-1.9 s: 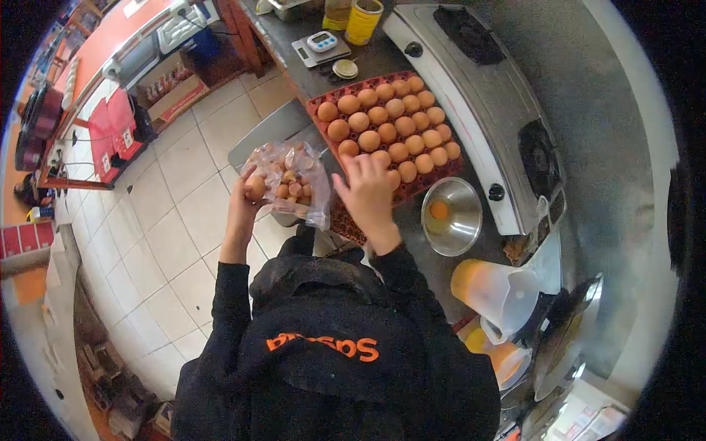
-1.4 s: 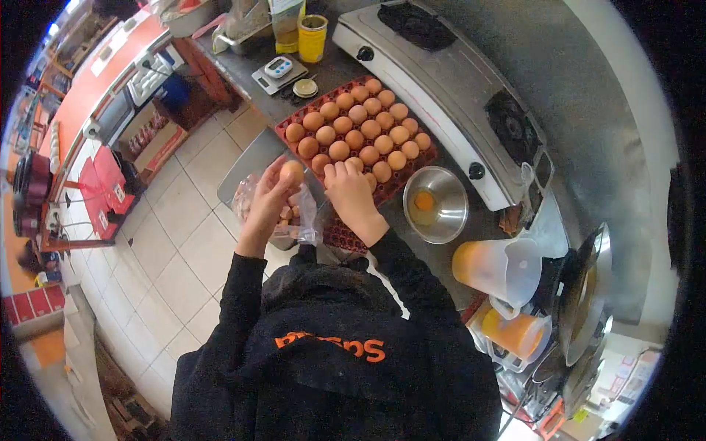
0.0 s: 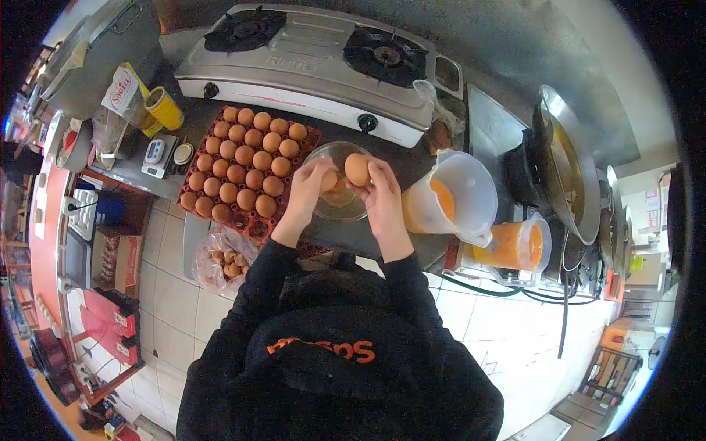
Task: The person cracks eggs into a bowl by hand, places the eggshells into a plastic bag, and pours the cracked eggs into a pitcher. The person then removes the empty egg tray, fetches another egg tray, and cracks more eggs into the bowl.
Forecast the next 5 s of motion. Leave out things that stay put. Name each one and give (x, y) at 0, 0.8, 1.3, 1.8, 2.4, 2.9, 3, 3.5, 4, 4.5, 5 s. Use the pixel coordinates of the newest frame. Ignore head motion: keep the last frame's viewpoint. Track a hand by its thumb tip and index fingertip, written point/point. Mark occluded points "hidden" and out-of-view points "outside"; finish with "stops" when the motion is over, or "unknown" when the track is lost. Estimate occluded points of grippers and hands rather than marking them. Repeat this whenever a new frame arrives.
brown egg: (328, 179) (333, 179) (330, 187) hidden hidden (191, 284) (184, 294) (180, 271) (198, 231) (320, 171) (333, 169)
brown egg: (357, 169) (354, 176) (351, 182) (344, 181) (343, 177) (210, 257) (209, 268) hidden hidden hidden hidden
brown egg: (222, 214) (222, 214) (222, 214) (222, 214) (222, 214) (222, 214) (222, 214) (222, 214) (231, 198) (346, 162) (365, 180)
left hand: (326, 165)/(334, 163) (352, 186)/(346, 166) (345, 194)/(346, 171) (332, 191)/(342, 168) (334, 195)/(318, 156) (194, 270)/(185, 262) (185, 279)/(178, 272) (168, 270)/(172, 255) (187, 230)/(193, 213) (307, 163)/(319, 150) (324, 159)/(331, 155)
right hand: (372, 165)/(364, 159) (356, 186)/(357, 164) (353, 196)/(349, 164) (361, 195)/(348, 164) (345, 188)/(347, 163) (220, 269)/(204, 245) (222, 279)/(205, 261) (215, 224)/(208, 202) (222, 204)/(224, 181) (335, 177)/(353, 150) (361, 173)/(358, 163)

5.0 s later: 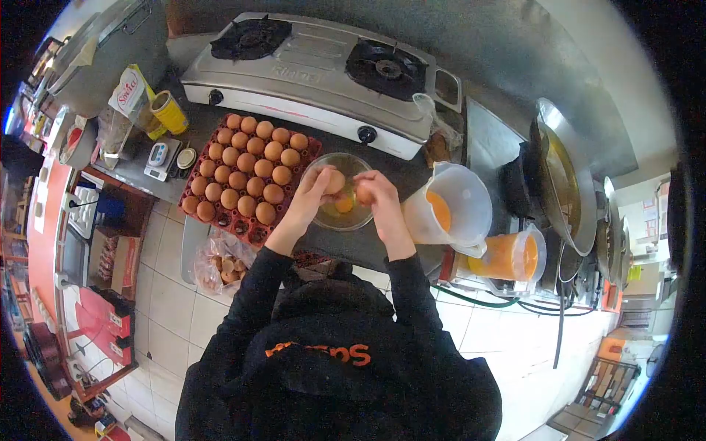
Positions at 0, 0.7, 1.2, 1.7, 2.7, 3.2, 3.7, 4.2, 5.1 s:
brown egg: (333, 181) (346, 183) (347, 185) (342, 185) (282, 206) (217, 277) hidden hidden hidden
brown egg: (364, 192) (367, 192) (365, 196) (366, 200) (317, 202) (233, 269) (284, 221) (361, 184) (367, 182)
brown egg: (205, 211) (205, 211) (205, 211) (205, 211) (205, 211) (205, 211) (208, 208) (237, 191) (334, 180)
left hand: (325, 171)/(331, 166) (345, 194)/(338, 173) (344, 200)/(340, 172) (333, 199)/(344, 169) (283, 220)/(276, 202) (224, 278)/(216, 273) (210, 222)/(196, 206) (231, 190)/(233, 178) (325, 169)/(335, 168)
right hand: (360, 186)/(357, 175) (350, 190)/(355, 178) (351, 199)/(355, 176) (359, 203)/(356, 178) (287, 217)/(295, 200) (221, 284)/(222, 268) (277, 227)/(264, 212) (354, 192)/(360, 175) (369, 181)/(362, 166)

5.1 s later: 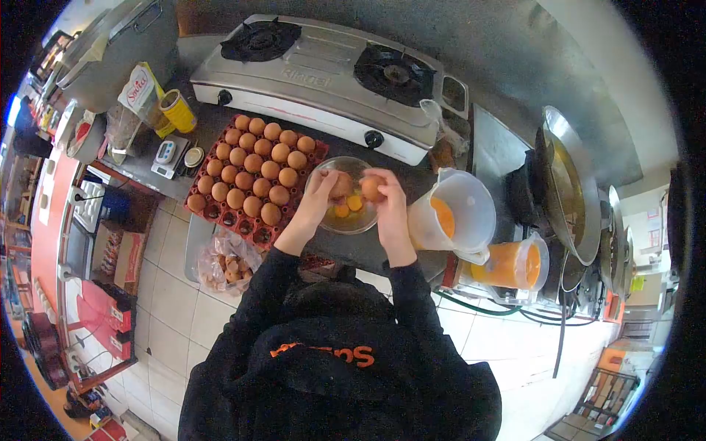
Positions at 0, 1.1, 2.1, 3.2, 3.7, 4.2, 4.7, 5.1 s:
brown egg: (373, 187) (366, 198) (349, 197) hidden hidden (250, 262) (349, 204) (381, 192)
brown egg: (196, 203) (196, 203) (196, 203) (196, 203) (196, 203) (197, 200) (221, 185) (345, 188)
left hand: (332, 173)/(342, 172) (341, 199)/(340, 174) (318, 205)/(311, 188) (233, 281)/(227, 279) (215, 289)/(206, 289) (200, 206)/(187, 190) (226, 187)/(223, 174) (333, 177)/(349, 177)
right hand: (375, 187)/(368, 172) (351, 199)/(355, 174) (324, 200)/(331, 182) (231, 282)/(235, 279) (226, 256)/(226, 236) (248, 268)/(238, 250) (346, 210)/(348, 196) (361, 203)/(382, 179)

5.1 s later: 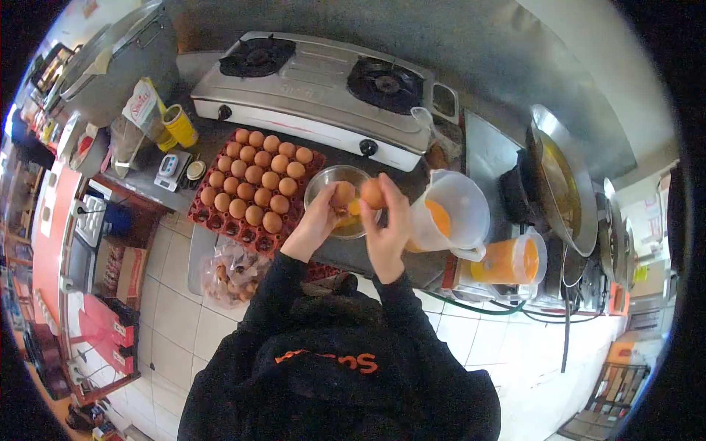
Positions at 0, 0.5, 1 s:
brown egg: (374, 193) (365, 186) (354, 193)
left hand: (330, 183)/(344, 183) (327, 183)/(340, 185) (352, 201)/(349, 181)
right hand: (357, 204)/(375, 180) (361, 196)/(371, 177) (362, 188)/(356, 188)

